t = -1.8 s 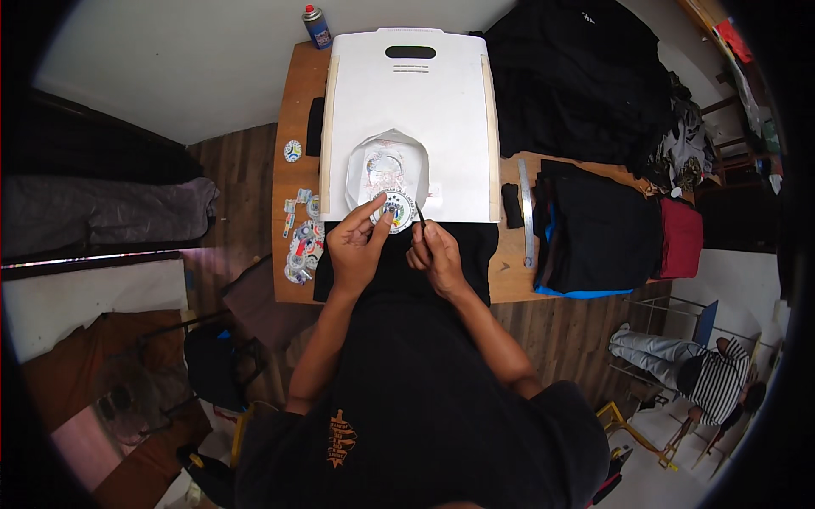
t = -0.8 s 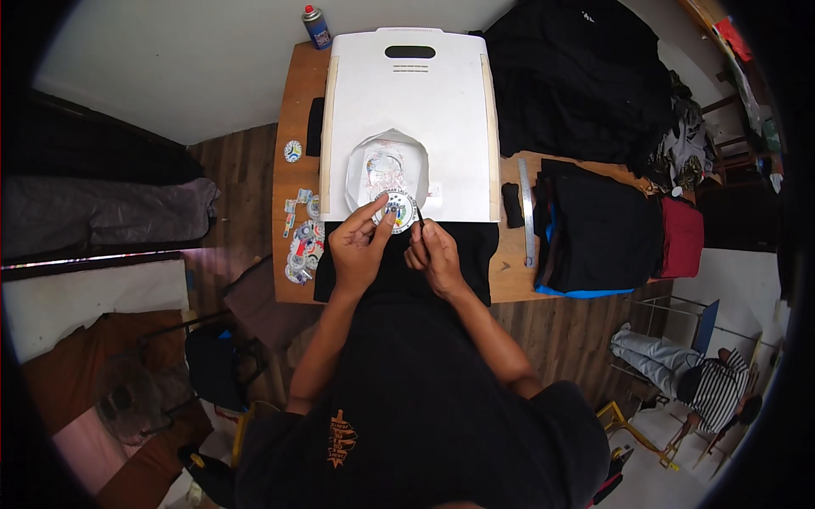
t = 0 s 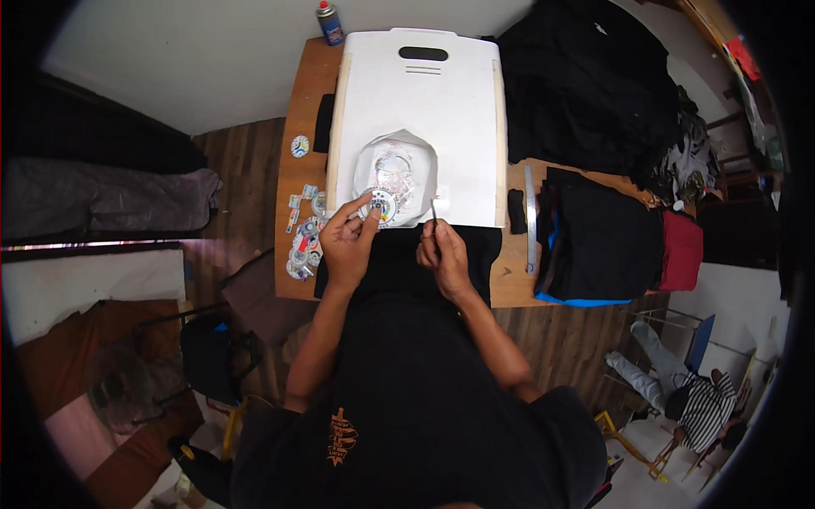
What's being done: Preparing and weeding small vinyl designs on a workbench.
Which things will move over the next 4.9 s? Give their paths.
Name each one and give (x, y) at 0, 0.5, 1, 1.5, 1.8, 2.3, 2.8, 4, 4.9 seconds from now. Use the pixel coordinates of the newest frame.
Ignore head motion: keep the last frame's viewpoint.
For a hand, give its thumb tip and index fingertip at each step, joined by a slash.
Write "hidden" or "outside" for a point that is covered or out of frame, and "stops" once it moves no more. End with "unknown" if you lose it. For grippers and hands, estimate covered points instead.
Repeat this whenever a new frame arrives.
round printed vinyl logo: (377, 207) (302, 257) (321, 214) (331, 215) (331, 215) (331, 215) hidden hidden hidden
round printed vinyl logo: hidden hidden hidden hidden (332, 260) (310, 260) (339, 198) (357, 205) (362, 209)
small dark thread snips: (434, 216) (450, 226) (458, 227) (450, 250) (440, 250) (491, 229) (461, 201) (392, 219) (390, 224)
left hand: (373, 208)/(365, 185) (305, 253)/(291, 240) (325, 212)/(311, 201) (329, 262)/(314, 250) (337, 259)/(323, 244) (311, 262)/(301, 244) (334, 210)/(332, 187) (353, 208)/(354, 182) (356, 211)/(357, 182)
right hand: (438, 220)/(421, 233) (451, 228)/(437, 240) (459, 231)/(447, 244) (449, 252)/(437, 265) (439, 255)/(427, 265) (480, 229)/(476, 236) (441, 201)/(453, 201) (396, 226)/(377, 237) (394, 228)/(376, 241)

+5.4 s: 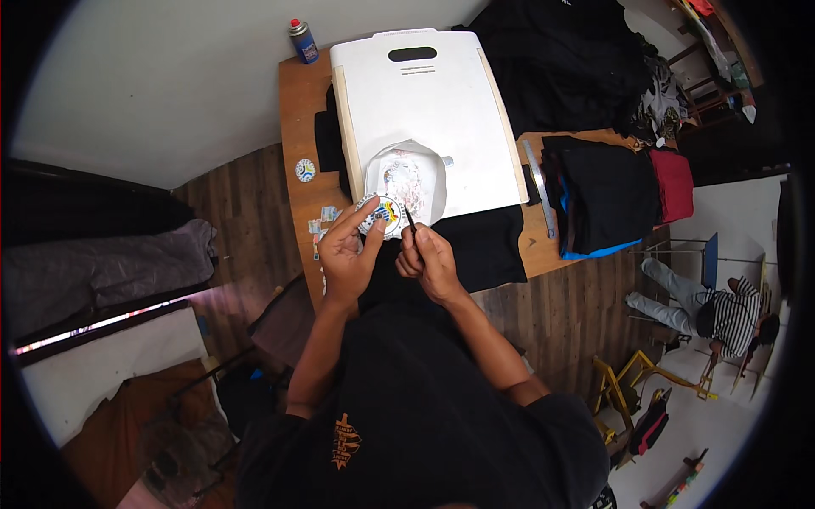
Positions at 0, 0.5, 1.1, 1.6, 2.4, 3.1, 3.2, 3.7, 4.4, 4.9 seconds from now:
small dark thread snips: (411, 224) (412, 224) (414, 224) (414, 223) (414, 225) (416, 223) (414, 223) (414, 226) (414, 225) (427, 216)
left hand: (378, 220)/(371, 191) (378, 220)/(372, 193) (381, 221)/(375, 193) (380, 221)/(374, 193) (381, 221)/(377, 193) (380, 221)/(376, 194) (379, 221)/(375, 194) (380, 223)/(377, 195) (380, 222)/(378, 195) (383, 229)/(386, 208)
right hand: (417, 226)/(401, 244) (418, 226)/(402, 245) (419, 227)/(403, 245) (420, 226)/(404, 245) (419, 226)/(404, 245) (421, 224)/(406, 245) (421, 225)/(405, 246) (419, 228)/(405, 247) (421, 225)/(405, 244) (407, 218)/(405, 219)

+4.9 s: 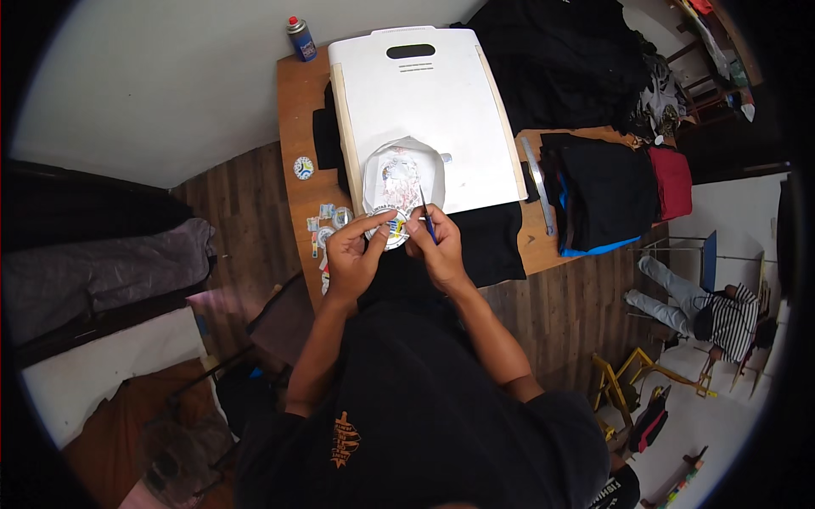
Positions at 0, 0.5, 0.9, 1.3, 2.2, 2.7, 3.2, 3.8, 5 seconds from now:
small dark thread snips: (427, 214) (415, 217) (422, 220) (420, 216) (410, 227) (417, 219) (415, 229) stops
left hand: (382, 227)/(385, 206) (374, 218)/(377, 199) stops
right hand: (406, 216)/(405, 217) (412, 222)/(397, 228) (425, 218)/(403, 225) (421, 216)/(402, 224) (391, 230)/(396, 224) (411, 224)/(402, 225) (391, 227)/(396, 222) (415, 228)/(398, 240) (415, 232)/(401, 253)

